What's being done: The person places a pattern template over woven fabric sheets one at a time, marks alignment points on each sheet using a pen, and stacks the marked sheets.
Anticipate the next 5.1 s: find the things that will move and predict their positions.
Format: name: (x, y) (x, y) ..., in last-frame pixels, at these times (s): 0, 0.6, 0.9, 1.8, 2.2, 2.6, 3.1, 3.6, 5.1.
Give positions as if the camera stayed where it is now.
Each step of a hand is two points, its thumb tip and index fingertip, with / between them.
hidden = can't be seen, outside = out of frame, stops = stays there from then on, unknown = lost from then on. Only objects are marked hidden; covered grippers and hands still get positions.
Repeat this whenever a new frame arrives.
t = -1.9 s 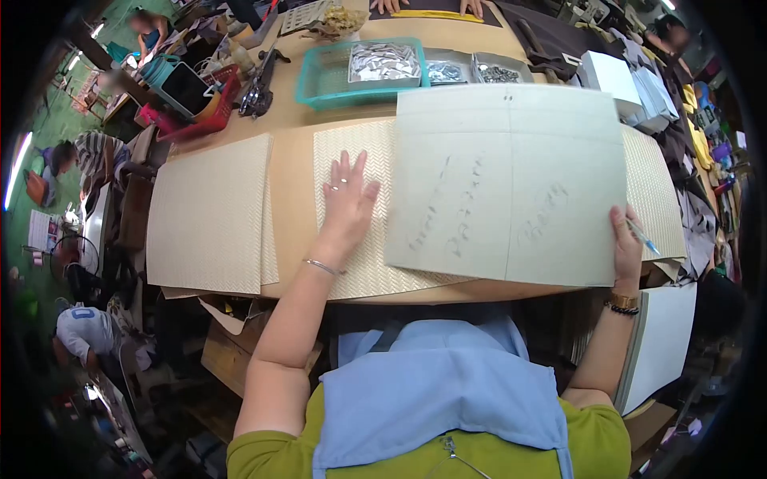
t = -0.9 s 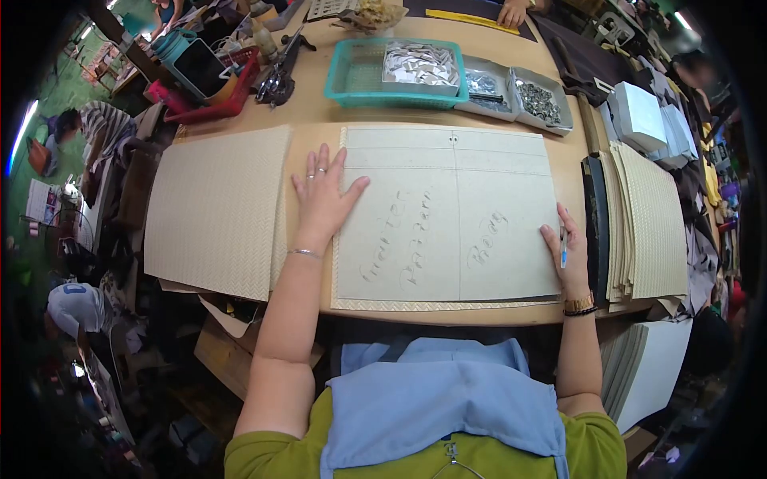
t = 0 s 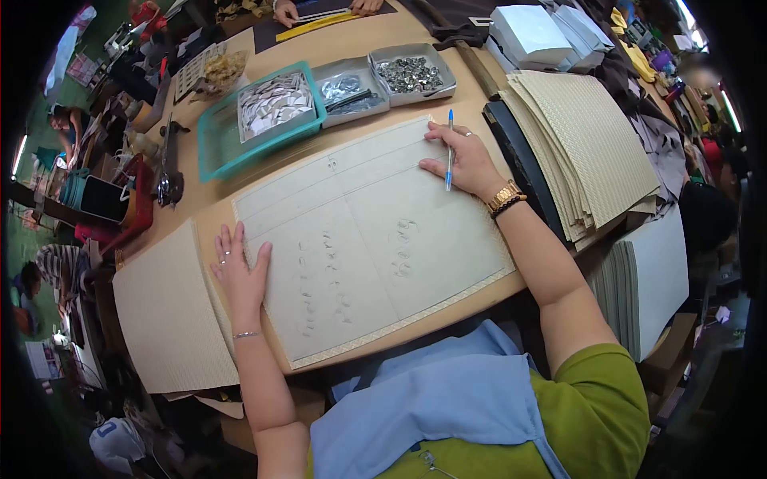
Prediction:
blue ballpoint pen: (449, 151) (449, 147) (449, 148) (448, 148) (415, 124) (251, 162) (240, 176) (242, 180) (461, 99)
left hand: (268, 247)/(240, 224) (269, 248)/(239, 225) (269, 248)/(238, 228) (303, 251)/(261, 217) (334, 262)/(293, 220) (335, 263)/(294, 221) (335, 262)/(290, 221) (336, 262)/(290, 220) (444, 192)/(423, 138)
right hand: (424, 166)/(431, 136) (423, 163)/(432, 136) (422, 163)/(430, 134) (423, 164)/(429, 137) (394, 122)/(387, 117) (235, 183)/(241, 180) (230, 196)/(235, 190) (231, 200)/(238, 196) (439, 110)/(440, 112)

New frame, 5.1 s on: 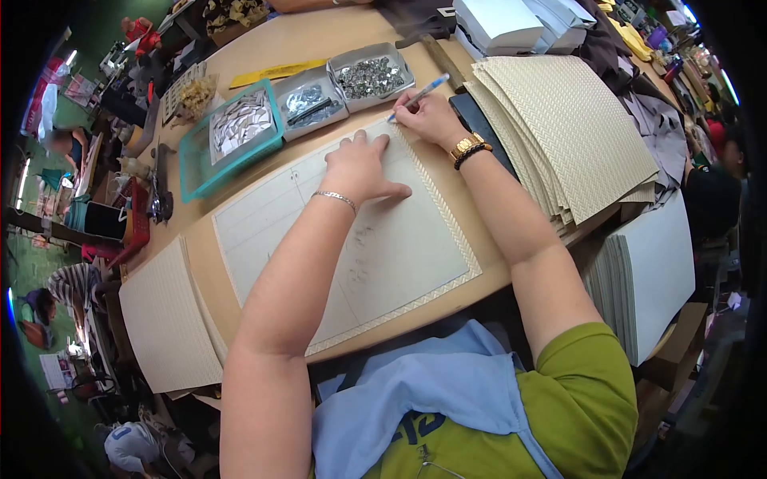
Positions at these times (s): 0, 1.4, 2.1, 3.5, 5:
blue ballpoint pen: (418, 97) (290, 149) (299, 142) (282, 354) (497, 267)
left hand: (403, 196)/(381, 141) (294, 264)/(266, 221) (296, 263)/(267, 224) (299, 274)/(267, 226) (297, 274)/(268, 214)
right hand: (396, 111)/(399, 113) (282, 170)/(290, 166) (289, 164)/(296, 159) (274, 367)/(267, 363) (469, 279)/(471, 278)

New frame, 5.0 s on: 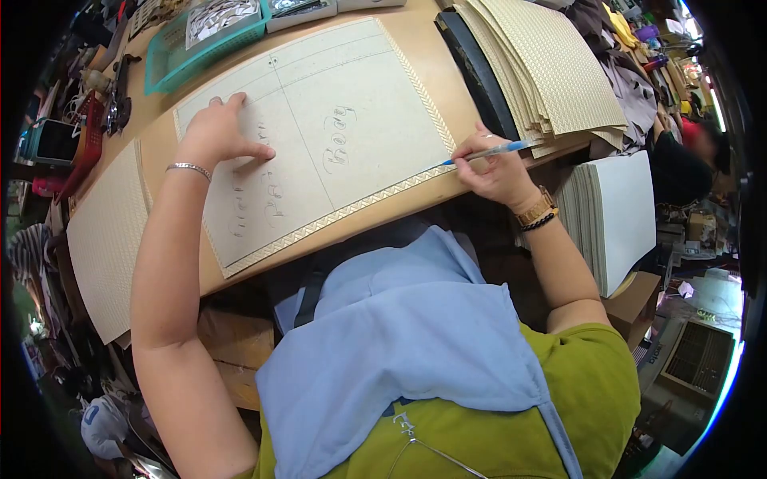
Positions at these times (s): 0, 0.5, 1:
blue ballpoint pen: (485, 152) (421, 174) (384, 195)
right hand: (456, 164)/(458, 162) (387, 190)/(385, 187) (357, 209)/(357, 208)

